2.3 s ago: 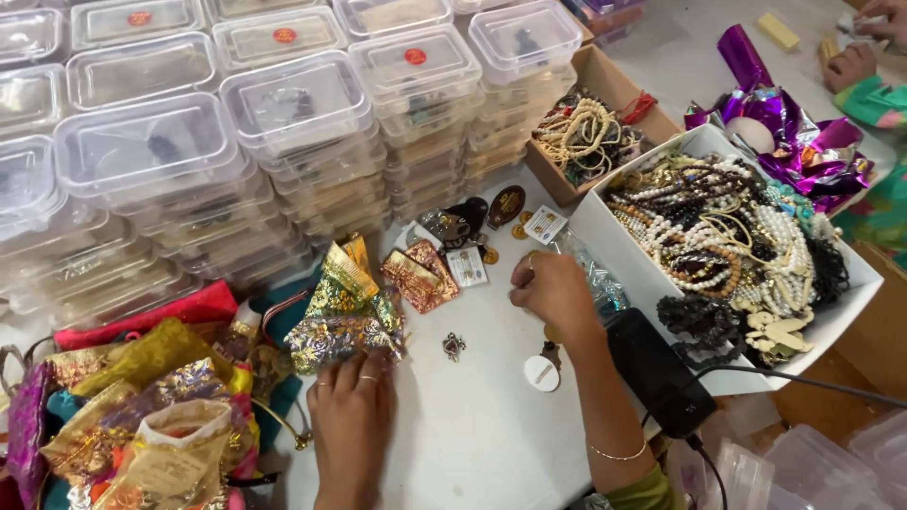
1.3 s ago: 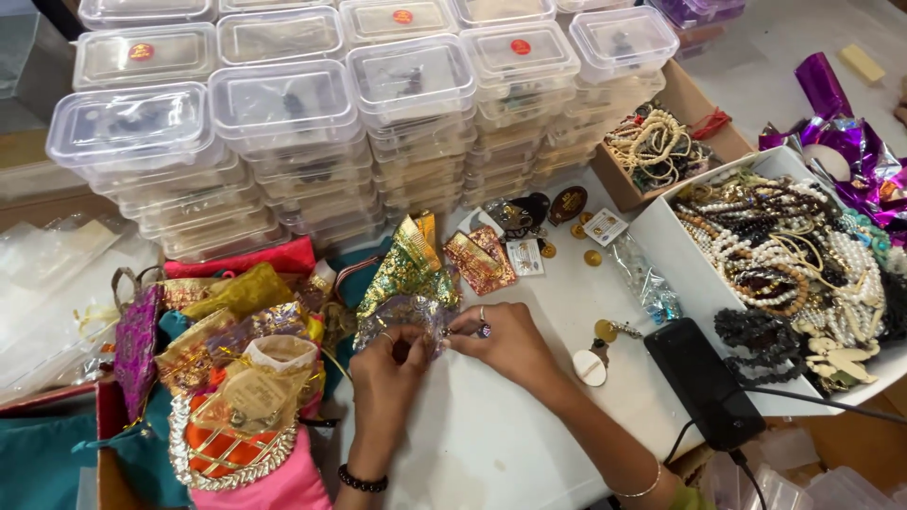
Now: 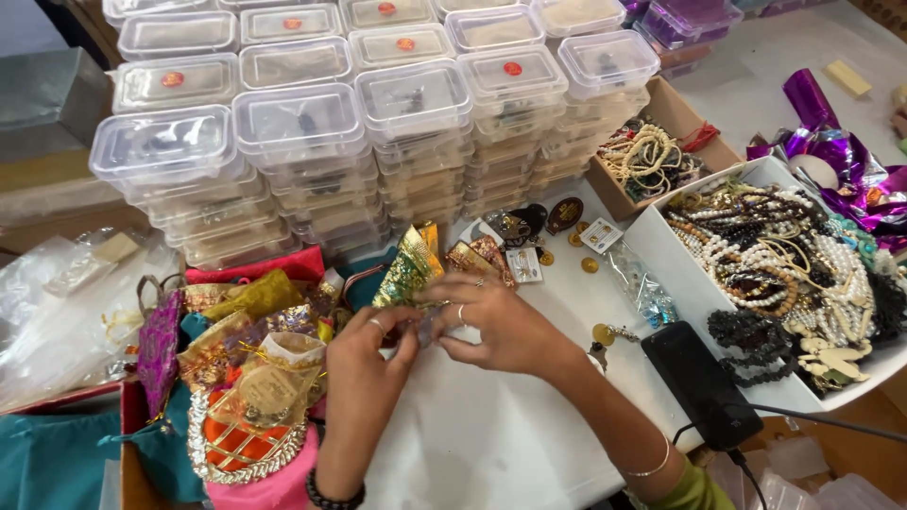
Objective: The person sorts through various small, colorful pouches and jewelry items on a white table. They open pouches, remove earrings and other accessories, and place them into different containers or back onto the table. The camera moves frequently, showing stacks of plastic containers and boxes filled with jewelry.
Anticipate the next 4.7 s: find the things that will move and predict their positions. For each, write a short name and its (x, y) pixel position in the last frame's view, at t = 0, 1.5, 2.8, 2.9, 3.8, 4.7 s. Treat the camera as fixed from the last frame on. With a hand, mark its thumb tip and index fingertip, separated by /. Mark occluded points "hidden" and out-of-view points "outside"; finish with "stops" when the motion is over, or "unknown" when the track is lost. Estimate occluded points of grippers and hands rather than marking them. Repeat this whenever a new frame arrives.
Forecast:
large purple pouch with gold print: (414, 326) (200, 308) stops
green pouch with gold print: (408, 269) (400, 280) (402, 323) (402, 326) (398, 329) (403, 369)
dark oval ornament: (519, 224) (519, 224) (508, 277) (493, 300) hidden hidden
left hand: (408, 329)/(406, 313) (400, 261)/(383, 246) (446, 339)/(443, 333) (443, 337)/(439, 333) (469, 355)/(462, 347) (349, 348)/(352, 333)
right hand: (446, 345)/(443, 335) (439, 305)/(436, 282) (534, 279)/(518, 258) (516, 300)/(501, 273) (464, 346)/(445, 319) (447, 351)/(444, 334)

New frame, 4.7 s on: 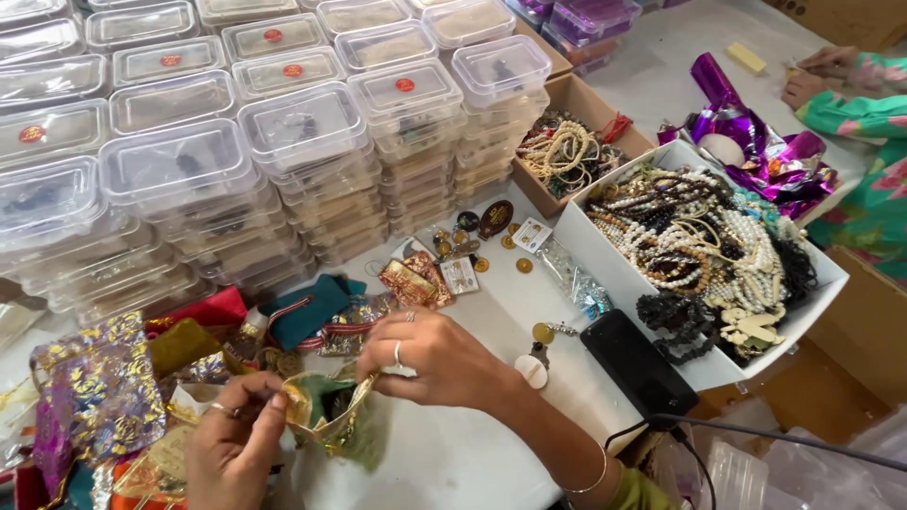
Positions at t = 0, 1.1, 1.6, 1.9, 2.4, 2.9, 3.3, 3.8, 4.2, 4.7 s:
green pouch with gold print: (337, 411) (327, 392) (159, 476) (134, 397) (139, 378) stops
small sheer lilac pouch: (357, 320) (357, 320) (357, 320) (357, 320) (362, 331) (379, 316) (369, 315) (366, 317) (354, 327) (335, 356)
white earring card: (459, 275) (459, 275) (459, 275) (459, 275) (459, 275) (459, 275) (461, 270) (431, 315) (411, 344) hidden
left hand: (280, 398)/(283, 382) (283, 425)/(273, 410) (121, 499)/(90, 472) (36, 390)/(30, 384) (335, 382)/(326, 366) (360, 354)/(355, 342) (378, 366)/(371, 357) (378, 366)/(369, 358) (386, 365)/(377, 358) (392, 365)/(384, 358)
right hand: (372, 387)/(366, 371) (384, 366)/(390, 335) (227, 405)/(215, 393) (189, 321)/(188, 311) (398, 315)/(392, 297) (404, 302)/(399, 299) (468, 270)/(485, 267) (442, 300)/(439, 295) (417, 330)/(423, 327) (400, 351)/(392, 321)

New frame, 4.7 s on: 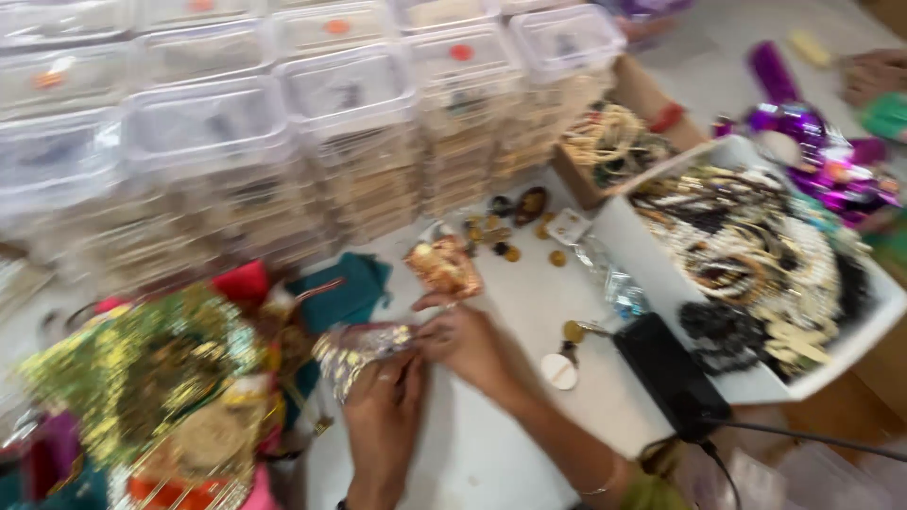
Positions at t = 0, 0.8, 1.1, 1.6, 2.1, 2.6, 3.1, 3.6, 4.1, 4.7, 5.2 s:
small sheer lilac pouch: (361, 354) (406, 350) (413, 347) (442, 341) (450, 359) (431, 342) (404, 341) (335, 327) (170, 349) (314, 334) (314, 334)
small dark brooch: (573, 360) (573, 360) (572, 351) (499, 332) hidden hidden hidden hidden hidden hidden hidden
teal velvet pouch: (340, 292) (340, 292) (340, 292) (340, 292) (340, 292) (340, 292) (340, 292) (340, 292) (339, 297) (417, 294) (482, 264)
red and white striped ribbon: (319, 290) (319, 290) (319, 290) (319, 290) (319, 290) (319, 290) (319, 290) (319, 290) (319, 290) (381, 335) (249, 366)
left hand: (417, 363)/(409, 354) (379, 343)/(378, 332) (373, 350)/(367, 337) (432, 340)/(426, 327) (436, 330)/(431, 320) (408, 319)/(409, 311) (417, 361)/(397, 324) (277, 327)/(289, 308) (74, 343)/(72, 324) (381, 359)/(367, 315) (120, 399)/(158, 361)
right hand: (424, 346)/(417, 312) (599, 319)/(597, 307) (578, 339)/(577, 333) (518, 334)/(519, 310) (452, 330)/(453, 305) (436, 354)/(425, 305) (428, 338)/(434, 322) (505, 257)/(493, 258) (368, 292)/(373, 268) (424, 270)/(414, 251) (495, 248)/(489, 232)

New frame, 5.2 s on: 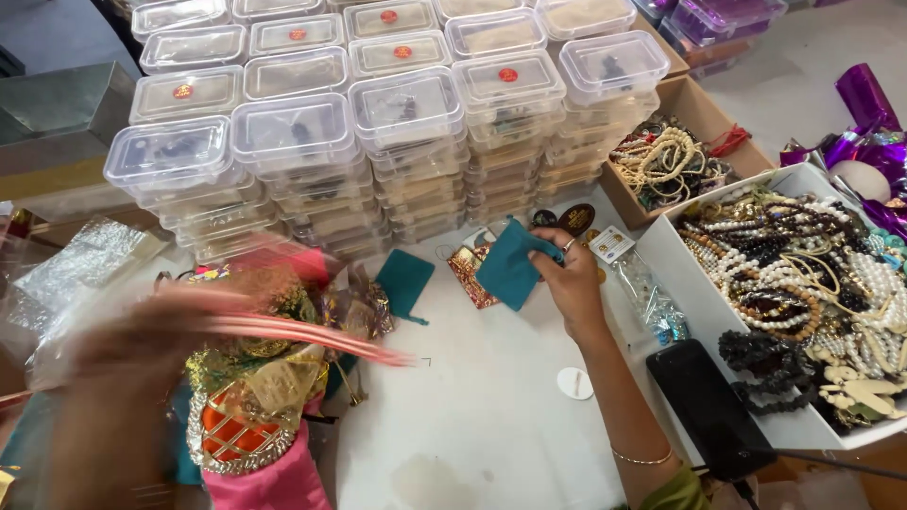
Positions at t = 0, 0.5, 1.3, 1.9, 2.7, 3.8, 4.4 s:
green pouch with gold print: (241, 354) (241, 354) (241, 354) (241, 354) (241, 354) (296, 273) (202, 295)
teal velvet pouch: (513, 264) (526, 266) (499, 283) (482, 296) (458, 299) (470, 296) (468, 303)
clear lidded plastic container: (170, 156) (170, 156) (136, 164) (125, 171) (133, 235) (181, 154) (181, 154)
clear lidded plastic container: (292, 132) (292, 132) (236, 147) (319, 133) (307, 138) stops
left hand: (208, 339)/(238, 314) outside (338, 216)/(350, 182) (309, 183)/(323, 140) (147, 234)/(69, 249) (313, 270)/(274, 259) (184, 252)/(190, 272)
right hand: (533, 253)/(529, 238) (531, 261)/(528, 245) (504, 286)/(498, 270) (501, 288)/(494, 273) (499, 285)/(492, 268) (493, 292)/(487, 275) (488, 291)/(481, 274)

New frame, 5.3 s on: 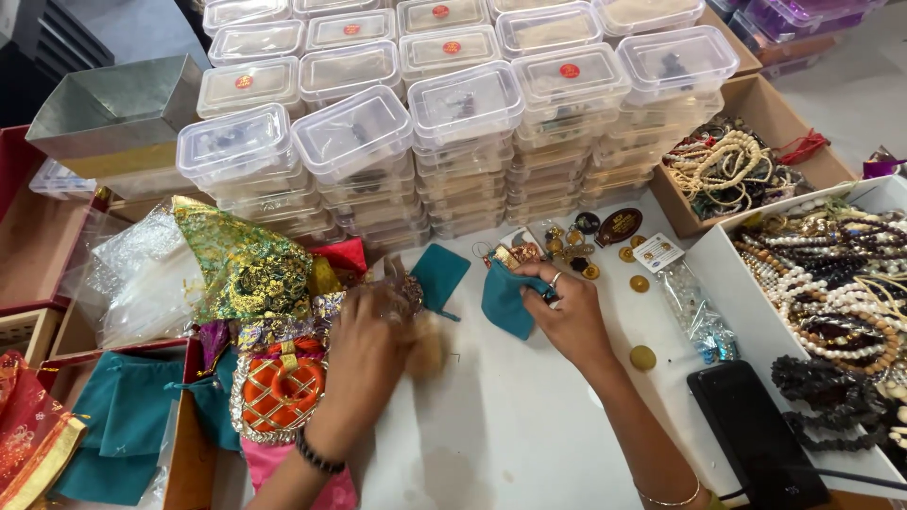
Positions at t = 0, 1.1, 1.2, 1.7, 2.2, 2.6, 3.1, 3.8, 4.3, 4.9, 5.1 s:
teal velvet pouch: (509, 299) (483, 302) (478, 292) (474, 307) (499, 301) (507, 293) (501, 330) (502, 329) (501, 315) (499, 336) (478, 343)
teal velvet pouch: (438, 276) (438, 276) (438, 276) (438, 276) (438, 276) (438, 276) (459, 291) (445, 290) stops
sheer gold pouch with wooden tag: (424, 347) (334, 255) (357, 271) (357, 271) (357, 271) (415, 281) (429, 307) (444, 338) (232, 269) (248, 270) (248, 270)
left hand: (413, 335)/(404, 326) (503, 348)/(447, 271) (494, 326)/(444, 301) (461, 328)/(465, 321) (444, 314)/(434, 293) (411, 320)/(410, 277) (445, 317)/(422, 284) (433, 330)/(430, 306) (183, 247)/(184, 247) (502, 364)/(485, 293) (492, 366)/(462, 311)
right hand: (524, 290)/(517, 272) (503, 301)/(501, 285) (499, 304)/(506, 288) (472, 336)/(487, 310) (507, 311)/(503, 290) (518, 297)/(516, 278) (497, 324)/(497, 298) (498, 334)/(480, 308) (519, 322)/(486, 290) (496, 329)/(497, 302) (529, 294)/(519, 272)

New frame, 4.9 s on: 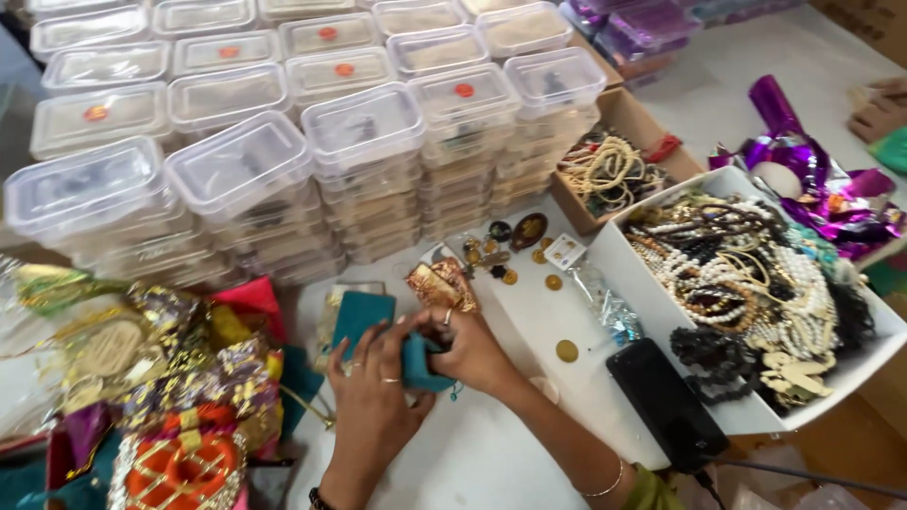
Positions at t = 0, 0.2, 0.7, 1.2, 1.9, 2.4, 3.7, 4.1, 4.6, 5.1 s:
teal velvet pouch: (422, 363) (402, 375) (408, 380) (405, 380) (408, 389) (413, 388) (414, 364) (411, 357) (405, 386) (327, 303)
teal velvet pouch: (361, 322) (361, 322) (361, 322) (361, 322) (361, 322) (361, 322) (361, 322) (361, 322) (374, 328) (429, 354)
small pale gold pouch: (335, 317) (335, 317) (335, 317) (335, 317) (335, 317) (335, 317) (335, 317) (335, 317) (335, 317) (418, 320)
small dark and gold charm: (490, 255) (490, 255) (487, 267) (428, 375) hidden hidden hidden hidden hidden hidden
small round gold charm: hidden (506, 275) (506, 275) (506, 275) (533, 251) (481, 268) hidden hidden hidden hidden
left hand: (429, 391)/(401, 323) (420, 395)/(379, 345) (432, 398)/(384, 349) (435, 399)/(387, 350) (429, 400)/(390, 359) (433, 404)/(393, 359) (406, 379)/(402, 362) (389, 372)/(391, 360) (389, 402)/(385, 389) (308, 309)/(305, 307)
right hand: (419, 356)/(415, 328) (446, 315)/(433, 293) (493, 266)/(486, 263) (429, 393)/(418, 371) (541, 248)/(538, 246) (477, 278)/(485, 271) (428, 364)/(423, 319) (427, 361)/(417, 335) (376, 322)/(372, 280) (440, 338)/(432, 324)

